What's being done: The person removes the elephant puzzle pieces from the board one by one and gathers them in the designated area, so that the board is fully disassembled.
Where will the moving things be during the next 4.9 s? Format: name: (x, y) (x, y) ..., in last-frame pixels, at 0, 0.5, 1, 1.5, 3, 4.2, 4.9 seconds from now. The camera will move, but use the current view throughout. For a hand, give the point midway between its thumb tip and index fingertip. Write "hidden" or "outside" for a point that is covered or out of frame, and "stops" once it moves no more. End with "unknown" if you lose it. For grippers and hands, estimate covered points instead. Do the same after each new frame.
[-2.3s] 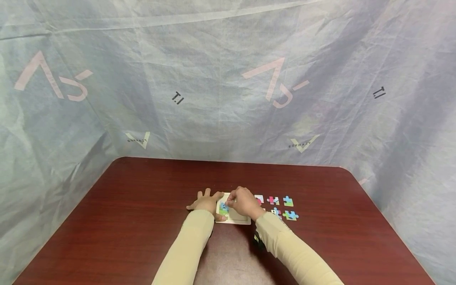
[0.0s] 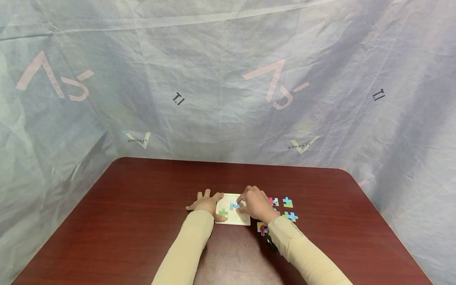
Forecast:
light blue puzzle piece: (236, 206) (241, 204) (249, 204) (260, 207) (279, 230) stops
right hand: (240, 208) (245, 205) (253, 204) (264, 207) (283, 233) (262, 210) (243, 210)

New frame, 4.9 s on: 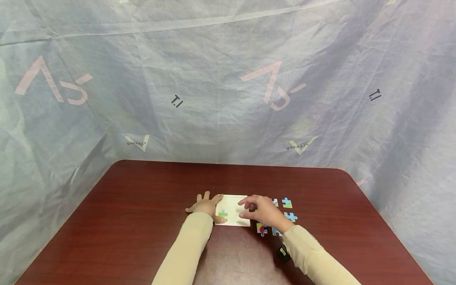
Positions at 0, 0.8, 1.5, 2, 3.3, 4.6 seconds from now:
green puzzle piece: (223, 215) (223, 215) (224, 215) (230, 213) (231, 212) (238, 210)
right hand: (242, 211) (229, 216) (229, 218) (235, 213) (236, 215) (243, 211)

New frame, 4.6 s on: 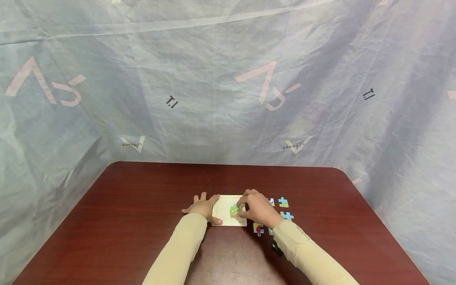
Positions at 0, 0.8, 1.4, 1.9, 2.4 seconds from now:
green puzzle piece: (234, 211) (256, 209) (274, 213) (285, 220) (289, 229)
right hand: (239, 211) (261, 212) (279, 215) (289, 224) (293, 232)

